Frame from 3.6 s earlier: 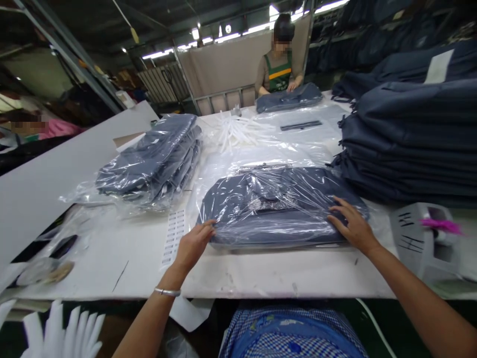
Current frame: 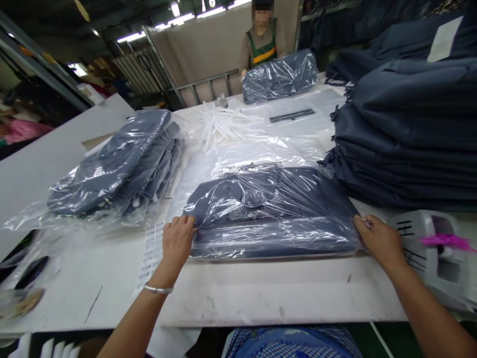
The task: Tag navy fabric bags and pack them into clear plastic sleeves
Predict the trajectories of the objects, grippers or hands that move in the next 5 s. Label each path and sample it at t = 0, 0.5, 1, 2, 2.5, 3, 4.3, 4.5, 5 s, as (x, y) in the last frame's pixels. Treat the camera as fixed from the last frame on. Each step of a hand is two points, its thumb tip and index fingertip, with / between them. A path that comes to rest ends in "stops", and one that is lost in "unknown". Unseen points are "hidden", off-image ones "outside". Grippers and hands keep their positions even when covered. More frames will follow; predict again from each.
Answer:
navy fabric bag in clear plastic sleeve: (268, 213) (268, 216) (259, 224) (243, 224) stops
left hand: (195, 226)/(193, 225) (252, 246)/(254, 230) (250, 243)/(252, 225) (250, 241)/(251, 223) (250, 242)/(251, 224) (251, 244)/(251, 224) (252, 246)/(252, 227) (251, 245)/(252, 226) (250, 242)/(251, 224)
right hand: (354, 219)/(358, 227) (353, 215)/(355, 225) (389, 230)/(387, 213) outside outside (462, 354)/(460, 354) (326, 206)/(334, 200) (356, 192)/(358, 194) outside/(461, 283)

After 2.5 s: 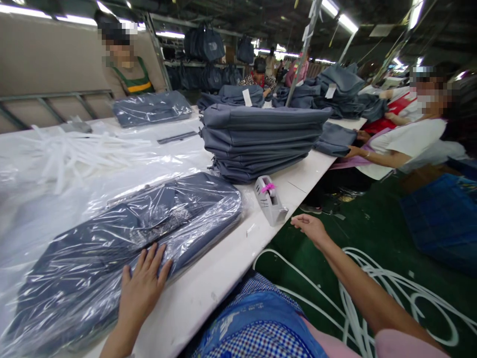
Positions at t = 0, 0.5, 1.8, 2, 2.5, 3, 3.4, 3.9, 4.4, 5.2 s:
right hand: (291, 220)/(292, 221) (290, 234)/(291, 235) (222, 197)/(225, 191) (231, 180)/(233, 181) (283, 202)/(280, 204) (289, 219)/(287, 218) (288, 224)/(288, 225) (226, 236)/(225, 237) (118, 280)/(127, 271) (110, 248)/(128, 250)

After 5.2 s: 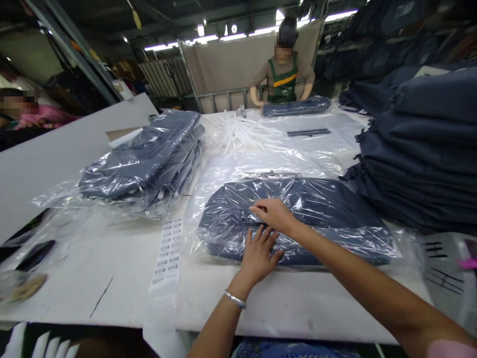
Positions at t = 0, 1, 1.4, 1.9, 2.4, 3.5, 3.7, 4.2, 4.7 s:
navy fabric bag in clear plastic sleeve: (291, 221) (299, 226) (306, 205) (271, 228) (307, 245) (297, 232) stops
white barcode sticker sheet: (168, 251) (168, 251) (168, 251) (168, 251) (168, 251) (171, 256) (173, 256) (171, 264) (106, 276)
left hand: (282, 251)/(280, 233) (270, 239)/(284, 220) (266, 214)/(279, 197) (219, 224)/(223, 216) (298, 278)/(306, 278) (153, 285)/(149, 277) (160, 288)/(155, 276) (161, 293)/(159, 279) (88, 302)/(100, 275)
right hand: (251, 210)/(256, 217) (309, 253)/(314, 244) (303, 207)/(306, 195) (335, 177)/(316, 181) (295, 183)/(298, 183) (178, 282)/(180, 280) (180, 284)/(182, 287) (183, 284)/(182, 287) (160, 271)/(158, 268)

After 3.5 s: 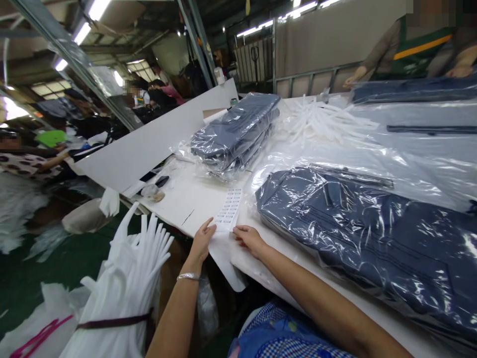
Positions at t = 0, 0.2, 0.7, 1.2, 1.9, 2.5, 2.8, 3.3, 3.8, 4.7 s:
white barcode sticker sheet: (229, 212) (230, 212) (228, 217) (197, 204) (248, 219) (240, 222) (239, 222) (238, 218) (214, 201) (160, 95)
left hand: (217, 224)/(214, 218) (221, 227)/(217, 220) (223, 230)/(220, 223) (193, 211)/(199, 199) (228, 241)/(223, 227) (230, 239)/(228, 231) (235, 246)/(234, 233) (221, 231)/(223, 226) (192, 202)/(193, 200) (95, 79)/(103, 83)
right hand: (233, 230)/(234, 230) (233, 232)/(234, 235) (235, 233)/(234, 234) (229, 213)/(226, 212) (243, 235)/(240, 229) (240, 240)/(237, 238) (240, 239)/(238, 238) (240, 243)/(243, 226) (230, 211)/(226, 208) (194, 113)/(189, 112)

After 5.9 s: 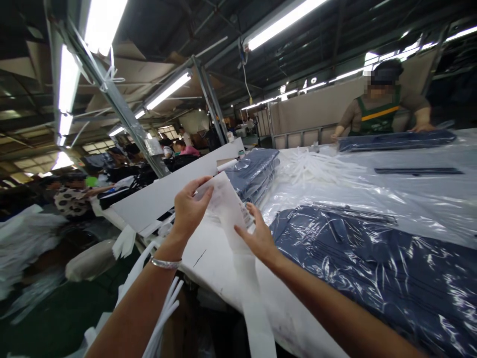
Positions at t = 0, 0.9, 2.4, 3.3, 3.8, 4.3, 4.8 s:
white barcode sticker sheet: (227, 209) (251, 268) (248, 266) (250, 268) (248, 266) (244, 268) (244, 268)
left hand: (213, 188)/(211, 178) (250, 305)/(264, 305) (244, 266)/(231, 254) (247, 290)/(235, 261) (255, 297)/(251, 279) (246, 305)/(240, 284) (243, 306)/(237, 285)
right hand: (236, 227)/(245, 203) (251, 248)/(251, 243) (260, 283)/(262, 273) (258, 285)/(261, 291) (256, 290)/(259, 293) (247, 296)/(249, 294) (247, 294)/(250, 293)

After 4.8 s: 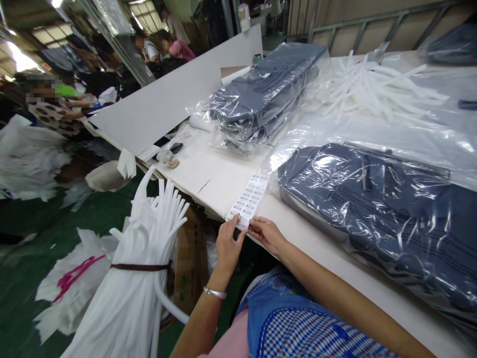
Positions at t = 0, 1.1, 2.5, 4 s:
left hand: (245, 230)/(240, 215) (249, 227)/(253, 221) (249, 226)/(251, 221) (237, 219)/(236, 213)

